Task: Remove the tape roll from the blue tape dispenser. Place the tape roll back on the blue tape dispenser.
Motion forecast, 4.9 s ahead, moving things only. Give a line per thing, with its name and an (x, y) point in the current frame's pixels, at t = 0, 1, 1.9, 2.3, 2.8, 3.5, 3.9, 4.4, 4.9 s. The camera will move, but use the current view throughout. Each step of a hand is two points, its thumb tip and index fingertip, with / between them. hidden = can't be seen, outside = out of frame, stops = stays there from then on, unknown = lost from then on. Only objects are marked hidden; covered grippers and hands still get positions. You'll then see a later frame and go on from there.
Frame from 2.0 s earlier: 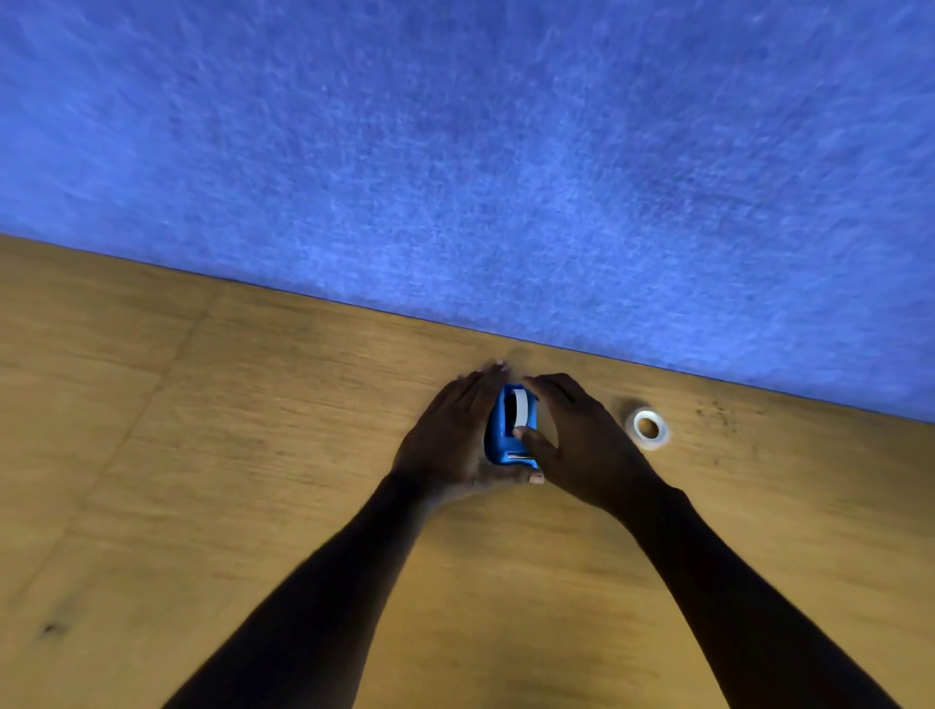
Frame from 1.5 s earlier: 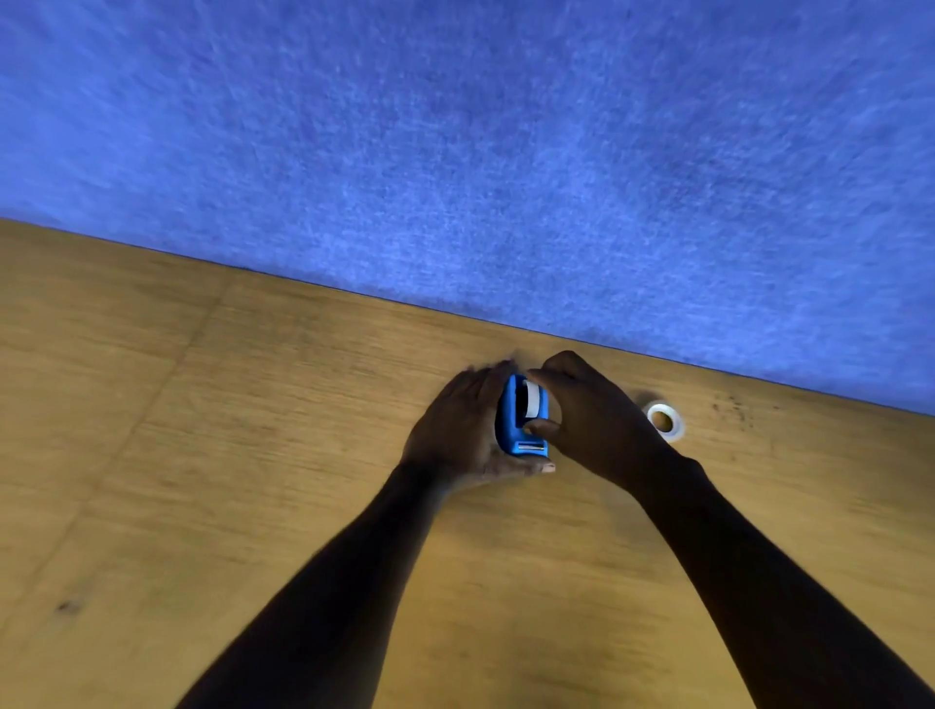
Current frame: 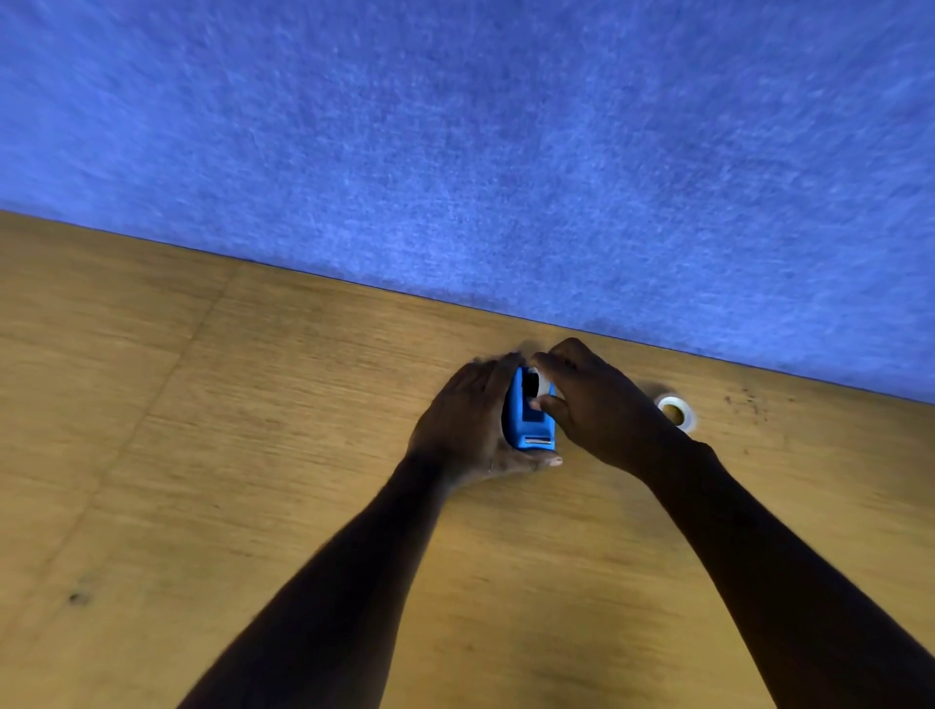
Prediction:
white tape roll: (544, 386) (543, 380) (704, 258) outside hidden hidden hidden hidden hidden
black tape spool core: (532, 386) (534, 381) (703, 255) outside hidden hidden hidden hidden hidden
left hand: (560, 461)/(520, 350) (559, 462)/(520, 352) (620, 258)/(648, 279) outside unknown
right hand: (532, 398)/(527, 353) (536, 390)/(522, 347) (689, 291)/(701, 217) outside unknown

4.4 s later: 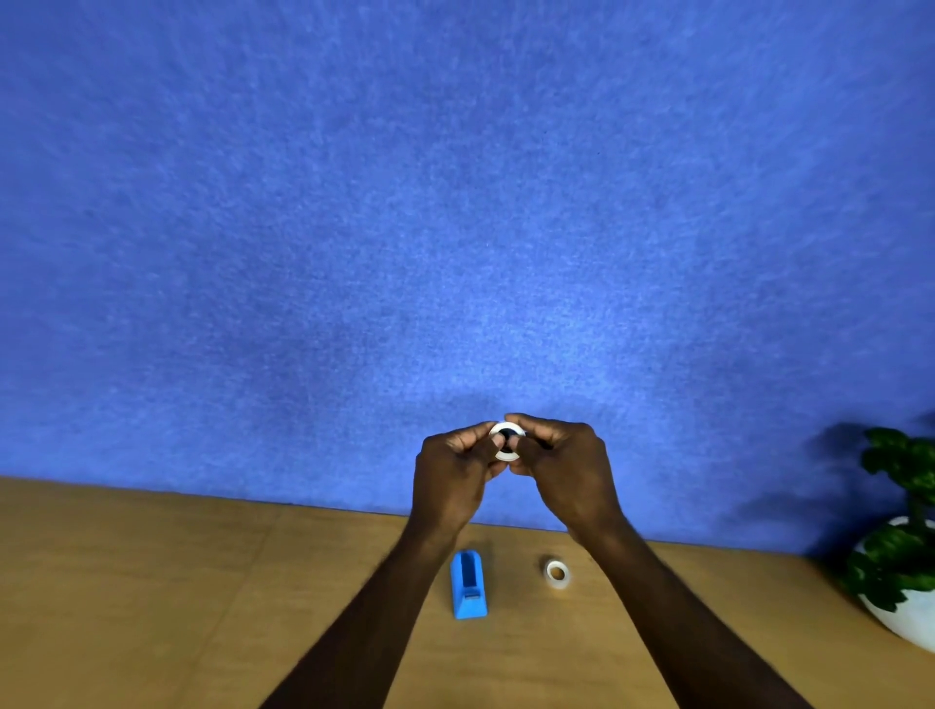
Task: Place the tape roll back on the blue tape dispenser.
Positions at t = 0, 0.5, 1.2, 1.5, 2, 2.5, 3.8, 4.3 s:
white tape roll: (507, 441) (509, 463) (548, 507) (530, 513) (522, 539) hidden (519, 540) (519, 540)
white tape roll: (557, 573) (557, 573) (557, 573) (557, 573) (557, 573) (559, 567) (533, 519) (530, 518)
black tape spool core: (507, 441) (510, 464) (560, 522) (596, 543) (614, 585) (576, 555) (526, 520) (524, 517)
left hand: (501, 434)/(512, 426) (502, 456)/(514, 450) (541, 503)/(548, 503) (528, 506)/(521, 518) (514, 535)/(500, 522) (570, 529)/(565, 544) (524, 518)/(527, 517) (523, 515)/(524, 511)
right hand: (510, 435)/(495, 420) (519, 489)/(505, 451) (555, 534)/(548, 513) (591, 557)/(589, 538) (610, 604)/(607, 588) (572, 569)/(566, 552) (531, 530)/(526, 507) (527, 529)/(522, 509)

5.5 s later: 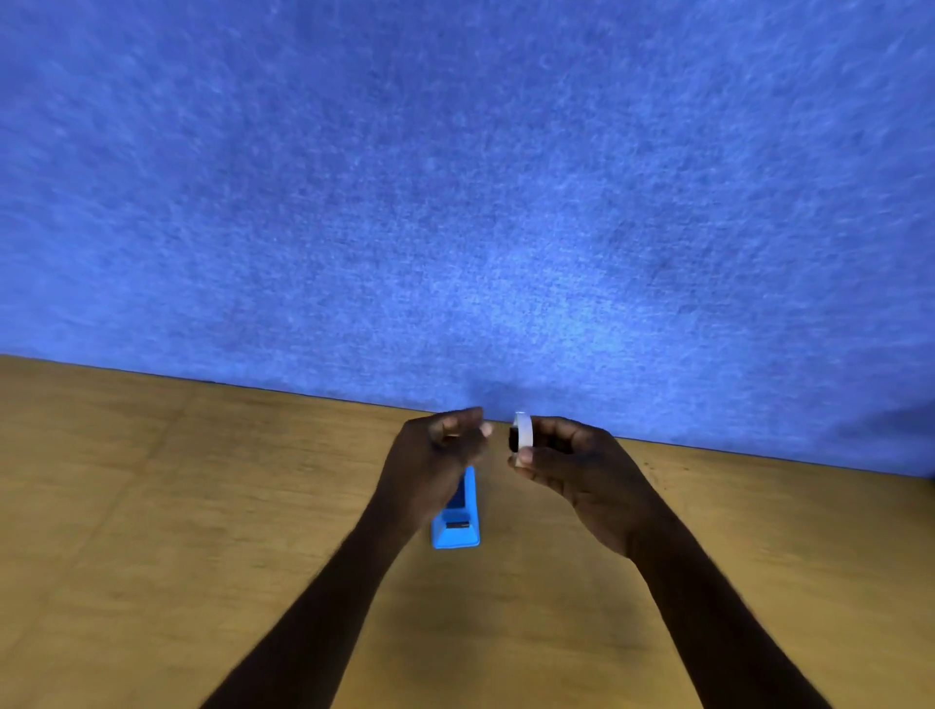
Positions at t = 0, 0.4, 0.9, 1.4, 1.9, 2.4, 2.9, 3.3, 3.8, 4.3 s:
white tape roll: (523, 436) (486, 447) (458, 467) (453, 473) stops
black tape spool core: (514, 437) (482, 448) (457, 468) (451, 475) stops
left hand: (488, 426)/(485, 414) (463, 564)/(435, 439) unknown
right hand: (514, 455)/(509, 427) (480, 472)/(477, 439) (457, 488)/(454, 446) (455, 495)/(449, 452) (454, 502)/(448, 457) (445, 494)/(450, 442) (456, 475)/(452, 449) (457, 477)/(454, 464) (458, 475)/(451, 461) (458, 478)/(461, 483)

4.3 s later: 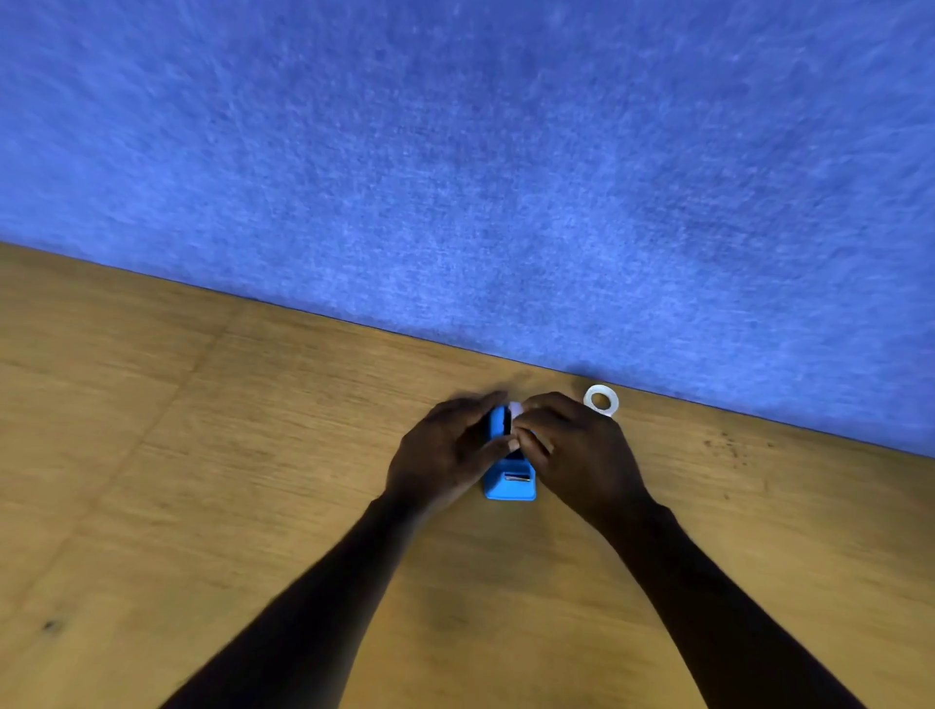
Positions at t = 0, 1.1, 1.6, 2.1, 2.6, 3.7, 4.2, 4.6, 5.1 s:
right hand: (521, 429)/(523, 434) (519, 422)/(522, 425) (522, 411)/(523, 413) (525, 404)/(526, 408) (527, 398)/(528, 400) (528, 441)/(529, 436) (527, 477)/(529, 469) (522, 481)/(524, 475) (520, 481)/(523, 478)

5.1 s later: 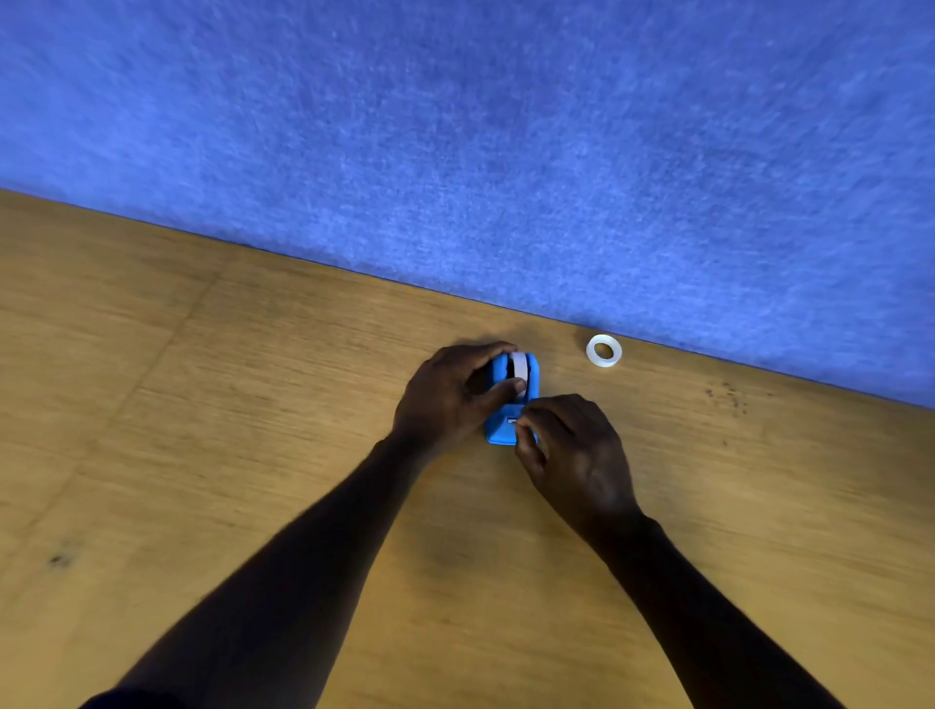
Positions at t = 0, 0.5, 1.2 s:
left hand: (518, 380)/(512, 343) (520, 382)/(512, 342) (502, 366)/(505, 339)

